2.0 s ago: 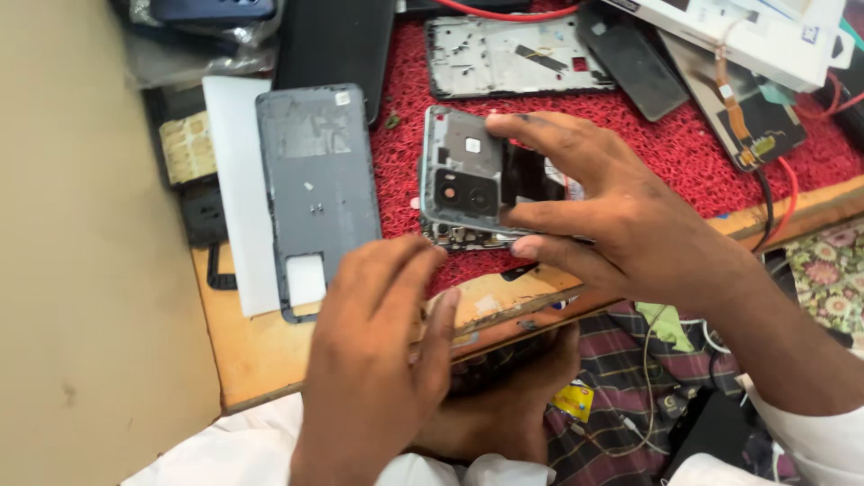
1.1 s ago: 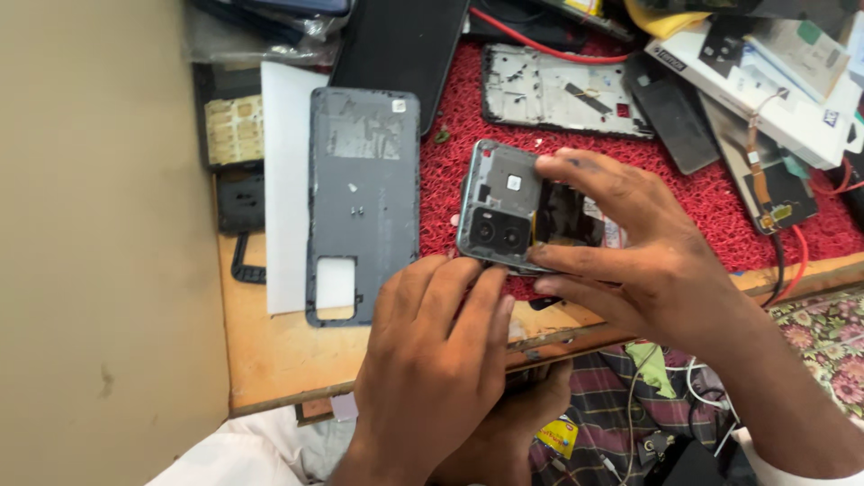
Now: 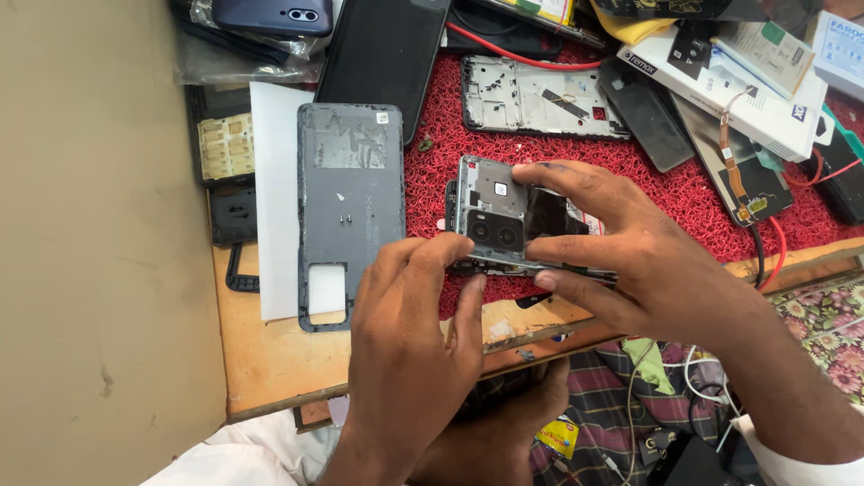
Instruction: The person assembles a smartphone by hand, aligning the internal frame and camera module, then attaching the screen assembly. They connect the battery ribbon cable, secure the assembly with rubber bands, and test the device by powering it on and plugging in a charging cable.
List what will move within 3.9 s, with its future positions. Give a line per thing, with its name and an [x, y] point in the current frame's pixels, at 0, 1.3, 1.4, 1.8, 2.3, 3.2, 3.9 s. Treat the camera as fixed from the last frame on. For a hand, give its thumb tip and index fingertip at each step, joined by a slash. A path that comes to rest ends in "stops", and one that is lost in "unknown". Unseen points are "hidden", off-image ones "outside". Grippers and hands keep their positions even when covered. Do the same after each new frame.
smartphone body with screen: [540, 243] [600, 259] [600, 259] [600, 259] [618, 249] [630, 247] [672, 247]
phone inner frame with camera cover: [547, 219] [607, 245] [612, 244] [634, 261] [639, 250] [646, 249] [700, 250]
left hand: [477, 282]/[459, 241] [572, 367]/[594, 254] [569, 374]/[600, 262] [563, 359]/[619, 281] [592, 316]/[614, 192] [573, 310]/[591, 180] [648, 250]/[641, 215]
right hand: [545, 293]/[531, 264] [611, 321]/[579, 265] [618, 319]/[589, 264] [624, 324]/[628, 237] [629, 335]/[607, 204] [669, 317]/[692, 180] [702, 305]/[766, 181]

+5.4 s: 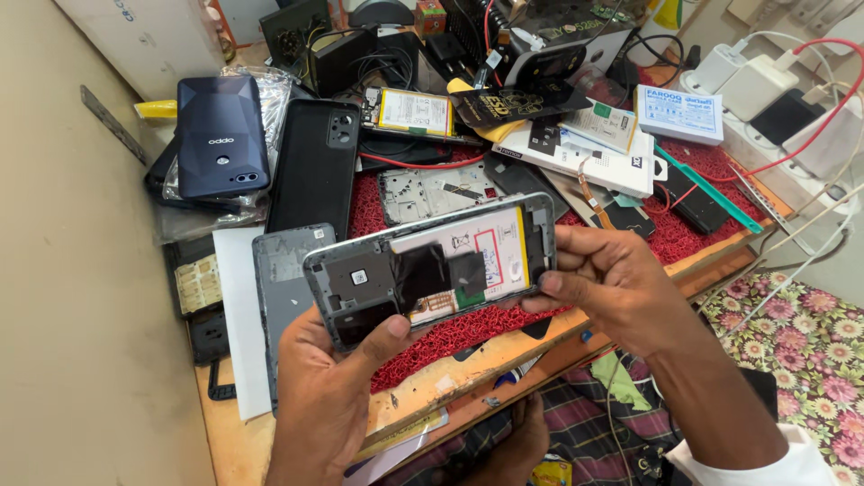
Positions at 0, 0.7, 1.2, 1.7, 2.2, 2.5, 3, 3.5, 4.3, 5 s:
smartphone body with screen: [432, 270] [430, 289] [439, 331] [444, 351] [460, 333] [476, 315] [523, 299] [515, 299] [531, 294] [556, 278]
phone inner frame with camera cover: [429, 270] [427, 289] [439, 331] [445, 352] [466, 367] [470, 371] [542, 327] [543, 346] [542, 324] [559, 286]
left hand: [403, 322]/[398, 296] [394, 342]/[393, 318] [392, 378]/[386, 358] [403, 390]/[400, 352] [405, 383]/[443, 325] [416, 371]/[458, 315] [507, 362]/[502, 309] [530, 361]/[521, 325] [519, 328]/[530, 288] [501, 292]/[513, 266]
right hand: [546, 278]/[520, 241] [545, 282]/[519, 261] [582, 286]/[572, 263] [573, 315]/[564, 293] [509, 343]/[502, 313] [497, 398]/[490, 347] [596, 334]/[594, 295] [564, 363]/[575, 319] [571, 352]/[581, 316] [631, 290]/[638, 271]

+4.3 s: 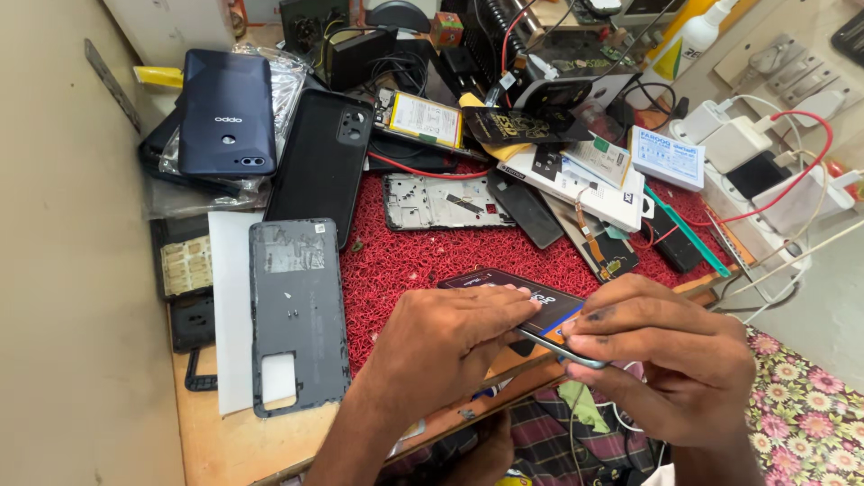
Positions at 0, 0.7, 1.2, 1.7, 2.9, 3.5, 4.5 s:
smartphone body with screen: [529, 311] [552, 298] [534, 288] [516, 257] [582, 349] [538, 303] [572, 307]
phone inner frame with camera cover: [540, 340] [556, 305] [534, 288] [516, 257] hidden hidden hidden
left hand: [514, 342]/[530, 304] [501, 306]/[514, 282] [507, 344]/[507, 331] [480, 325]/[482, 276] [457, 380]/[504, 372] [433, 351]/[494, 341] [486, 401]/[498, 360]
right hand: [567, 369]/[581, 335] [622, 316]/[631, 299] [637, 211]/[623, 188] [510, 298]/[568, 161] [654, 410]/[627, 208] [612, 308]/[556, 160] [641, 335]/[616, 170]

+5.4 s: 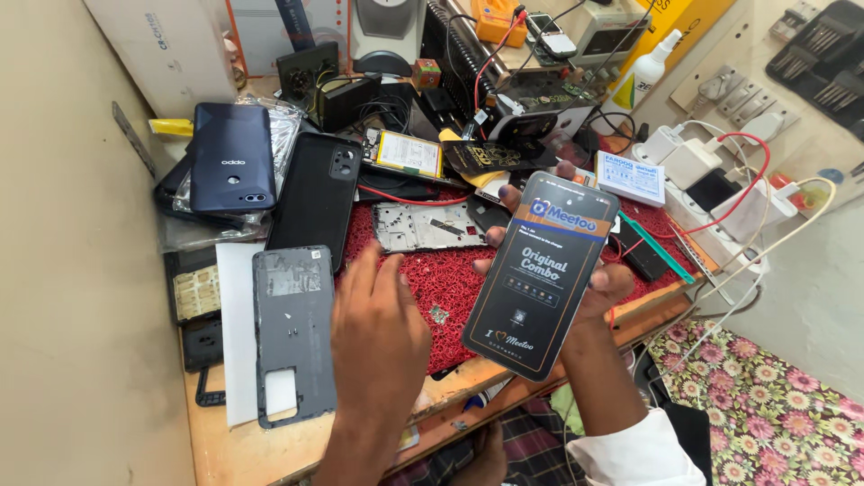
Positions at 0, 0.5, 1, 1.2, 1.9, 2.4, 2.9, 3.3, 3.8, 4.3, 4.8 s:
smartphone body with screen: [540, 275] [512, 280] [487, 281] [478, 289] [473, 288] [460, 297] [493, 243] [490, 280] [505, 281] [505, 267] [503, 230]
phone inner frame with camera cover: hidden hidden [487, 281] [478, 289] [473, 288] [460, 297] [474, 221] [493, 261] [505, 272] [517, 212] [478, 203]
left hand: [401, 278]/[394, 254] [446, 294]/[453, 293] [448, 307]/[434, 299] [452, 303]/[442, 285] [460, 302]/[456, 288] [444, 316]/[435, 300] [435, 274]/[429, 242] [446, 285]/[444, 258] [485, 288]/[485, 256] [463, 263]/[461, 215] [389, 293]/[429, 282]
right hand: [597, 284]/[566, 164] [555, 260]/[526, 188] [543, 275]/[534, 249] [543, 284]/[535, 263] [500, 297]/[486, 276] [492, 300]/[483, 279] [534, 236]/[534, 214] [519, 284]/[510, 243] [524, 295]/[517, 256] [537, 241]/[534, 210] [584, 193]/[569, 179]

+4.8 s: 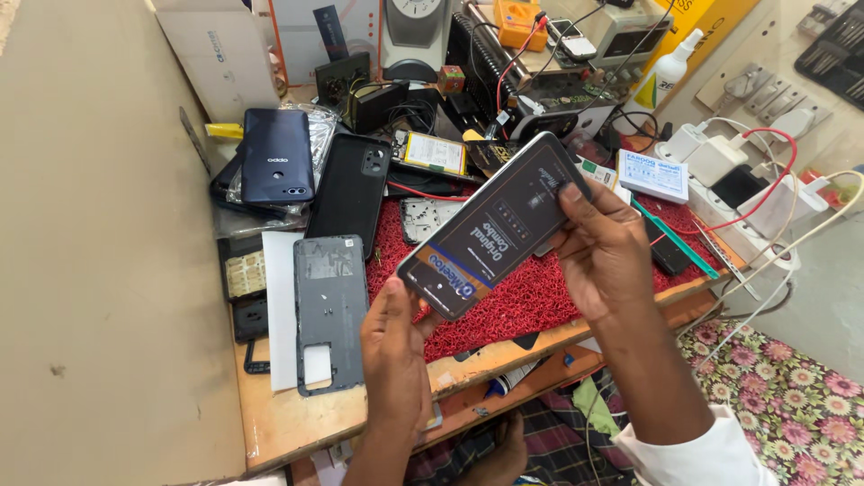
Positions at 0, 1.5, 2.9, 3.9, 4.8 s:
smartphone body with screen: [495, 225] [458, 300] [510, 237] [459, 261] [462, 257]
phone inner frame with camera cover: [473, 201] [458, 300] [510, 237] [459, 261] [462, 257]
flat white retail box: [564, 195] [564, 195] [564, 195] [564, 195] [647, 160]
white battery with green label: [594, 173] [594, 173] [594, 173] [594, 173] [635, 165]
black packet with gold print: [515, 153] [515, 153] [515, 153] [515, 153] [530, 139]
left hand: [390, 281]/[428, 273] [408, 287]/[475, 240] [469, 240]/[482, 236] [430, 237]/[459, 213] [425, 238]/[463, 217]
right hand: [570, 192]/[558, 178] outside [514, 283]/[528, 206] outside [545, 180]/[533, 171]

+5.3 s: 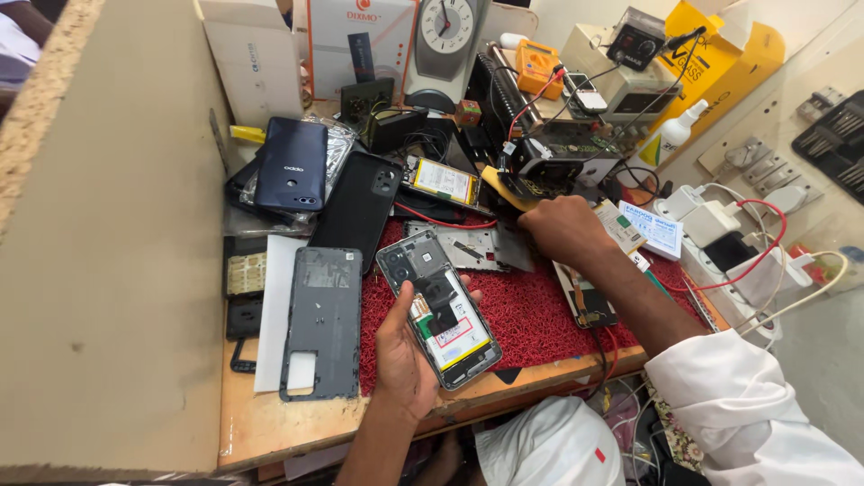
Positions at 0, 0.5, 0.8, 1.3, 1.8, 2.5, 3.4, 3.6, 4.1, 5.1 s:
smartphone body with screen: [437, 308] [438, 309] [440, 309] [441, 311] [443, 312] [465, 330] [479, 308] [471, 320] [462, 316] [470, 275]
phone inner frame with camera cover: [437, 308] [438, 309] [440, 309] [441, 311] [443, 312] [465, 330] [479, 308] [471, 320] [462, 316] [470, 275]
bunch of colored rubber bands: hidden [504, 253] [494, 267] [494, 268] [508, 276] stops
yellow rubber band: hidden hidden hidden hidden hidden [486, 240] [480, 218] [486, 226] [491, 224] [502, 192]
flat white retail box: [624, 240] [644, 269] stops
small black phone cover: [513, 243] [472, 208] [472, 208] [472, 208] [472, 208] [472, 208] [472, 208] [472, 208] [472, 208] hidden
left hand: [405, 284]/[447, 269] [406, 285]/[448, 272] [417, 288]/[450, 276] [428, 294]/[451, 275] [434, 296]/[456, 277] [469, 301]/[477, 280] [425, 251]/[501, 256] [421, 267]/[490, 263] [406, 267]/[476, 248] [445, 211]/[501, 225]
right hand: [540, 230]/[527, 229] [510, 241]/[507, 236] [514, 259]/[508, 250] [498, 261]/[493, 246] [521, 277]/[508, 266] [491, 240]/[492, 241] [490, 226]/[489, 225] [504, 232]/[502, 228] [499, 233]/[501, 232] [511, 194]/[505, 196]

